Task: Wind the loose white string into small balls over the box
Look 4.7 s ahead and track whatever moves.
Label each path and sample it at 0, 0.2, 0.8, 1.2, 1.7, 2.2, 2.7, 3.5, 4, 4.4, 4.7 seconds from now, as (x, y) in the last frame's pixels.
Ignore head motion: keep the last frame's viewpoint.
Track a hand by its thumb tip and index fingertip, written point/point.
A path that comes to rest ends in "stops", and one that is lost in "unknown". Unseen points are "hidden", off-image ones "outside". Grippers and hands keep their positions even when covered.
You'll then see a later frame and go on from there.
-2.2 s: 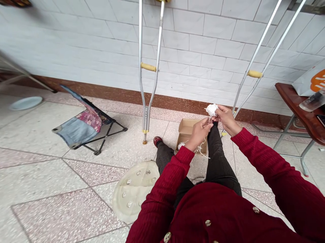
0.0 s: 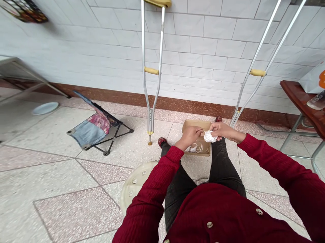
ball of white string: (209, 136) (209, 137) (211, 129) (209, 142) (209, 131) (217, 119) (230, 113) (220, 107) (223, 104) (229, 101) (242, 91)
left hand: (203, 131)/(202, 136) (205, 131)/(203, 136) (205, 141)/(205, 147) (204, 139)/(203, 145) (206, 142)/(205, 147) (202, 142)/(203, 146) (197, 148)/(196, 154) (196, 127)/(196, 122) (211, 134)/(214, 140) (210, 140)/(212, 150) (208, 148)/(209, 160)
right hand: (209, 137)/(210, 134) (210, 137)/(211, 133) (211, 126)/(211, 126) (210, 143)/(210, 139) (210, 130)/(208, 127) (218, 118)/(218, 117) (231, 114)/(231, 112) (221, 107)/(220, 102) (223, 103)/(223, 99) (230, 99)/(230, 95) (242, 91)/(243, 87)

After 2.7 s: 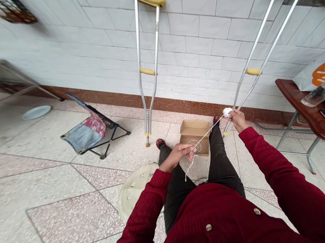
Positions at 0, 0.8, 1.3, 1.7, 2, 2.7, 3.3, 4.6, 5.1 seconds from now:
ball of white string: (227, 113) (217, 106) (220, 103) (226, 100) (239, 90) (271, 49) (210, 107) (203, 131) (204, 129)
left hand: (195, 148)/(195, 155) (194, 127)/(194, 122) (209, 134)/(212, 140) (208, 139)/(210, 150) (206, 148)/(207, 160) (193, 137)/(193, 140) (207, 125)/(210, 132) (204, 139)/(204, 145) (200, 144)/(201, 151)
right hand: (228, 113)/(228, 111) (218, 106)/(217, 102) (221, 102)/(221, 99) (227, 99)/(227, 94) (238, 90)/(240, 86) (273, 47)/(270, 46) (211, 109)/(211, 105) (203, 132)/(206, 131) (206, 129)/(205, 128)

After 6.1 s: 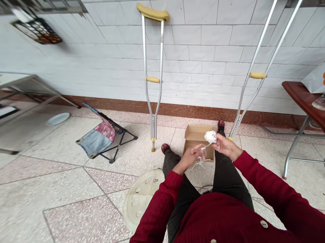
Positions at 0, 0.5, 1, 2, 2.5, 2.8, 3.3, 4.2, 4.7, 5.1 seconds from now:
ball of white string: (211, 137) (211, 136) (207, 139) (206, 135) (205, 128) (216, 116) (221, 109) (239, 94) (218, 100) (209, 101)
left hand: (205, 151)/(207, 148) (197, 151)/(201, 154) (201, 148)/(203, 153) (205, 144)/(205, 151) (201, 143)/(204, 146) (198, 147)/(200, 150) (190, 140)/(194, 141) (185, 158)/(186, 161) (186, 132)/(186, 127) (201, 142)/(200, 137)
right hand: (212, 136)/(209, 133) (212, 136)/(210, 134) (208, 141)/(210, 139) (207, 136)/(210, 136) (206, 128)/(205, 127) (217, 116)/(217, 113) (222, 109)/(223, 107) (240, 91)/(240, 93) (219, 97)/(220, 96) (210, 98)/(210, 99)

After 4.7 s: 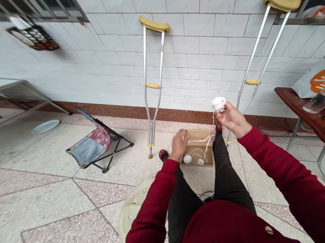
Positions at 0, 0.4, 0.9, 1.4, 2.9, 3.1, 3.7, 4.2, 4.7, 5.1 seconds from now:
ball of white string: (219, 104) (211, 105) (213, 107) (266, 107) (210, 130) (210, 133) (209, 132) (211, 132) (211, 152) (212, 148)
left hand: (187, 137)/(187, 131) (203, 146)/(201, 141) (212, 141)/(211, 143) (174, 154)/(177, 155) (208, 149)/(211, 156) (205, 156)/(209, 162) (208, 142)/(210, 146) (211, 152)/(215, 159) (210, 158)/(210, 165) (210, 146)/(207, 153)
right hand: (220, 102)/(221, 101) (212, 103)/(212, 103) (215, 106)/(215, 106) (269, 104)/(268, 103) (210, 130)/(212, 128) (211, 134)/(213, 131) (209, 134)/(212, 130) (212, 134)/(214, 131) (213, 154)/(212, 148) (213, 151)/(215, 146)

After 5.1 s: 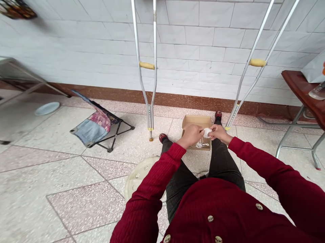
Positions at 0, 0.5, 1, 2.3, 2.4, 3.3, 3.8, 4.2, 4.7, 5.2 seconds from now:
ball of white string: (207, 133) (205, 144) (210, 126) (211, 129) (211, 129) (219, 124) (216, 124) (206, 125) (206, 131) (207, 134)
left hand: (204, 131)/(201, 137) (201, 137)/(201, 141) (208, 142)/(207, 148) (206, 145)/(208, 144) (208, 147)/(209, 144) (198, 143)/(199, 150) (195, 144)/(197, 145) (210, 133)/(211, 132) (209, 139)/(206, 145) (206, 140)/(204, 147)
right hand: (208, 136)/(210, 131) (209, 147)/(207, 142) (210, 126)/(211, 127) (212, 130)/(210, 128) (212, 130)/(211, 128) (219, 124)/(220, 123) (217, 124)/(217, 122) (207, 126)/(206, 120) (208, 136)/(207, 128) (210, 139)/(205, 129)

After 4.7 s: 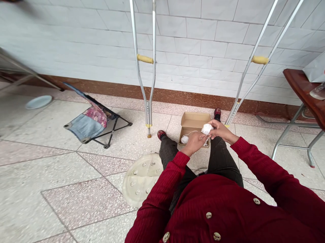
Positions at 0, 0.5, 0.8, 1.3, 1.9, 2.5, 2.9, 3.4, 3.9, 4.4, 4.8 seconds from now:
ball of white string: (207, 129) (208, 132) (209, 130) (213, 115) (226, 95) (207, 109) (215, 105) (205, 111) (203, 128) (201, 143) (206, 141)
left hand: (209, 137)/(206, 142) (206, 138)/(204, 144) (207, 137)/(207, 143) (202, 141)/(204, 147) (192, 137)/(193, 144) (210, 128)/(212, 129) (204, 143)/(206, 147) (206, 125)/(205, 118) (202, 131)/(202, 137) (198, 130)/(198, 133) (196, 125)/(195, 130)
right hand: (208, 133)/(208, 126) (210, 136)/(206, 126) (208, 130)/(207, 126) (214, 114)/(214, 114) (229, 92)/(229, 92) (209, 107)/(209, 107) (216, 103)/(217, 104) (206, 111)/(207, 110) (206, 130)/(203, 127) (201, 145)/(199, 139) (206, 144)/(206, 139)

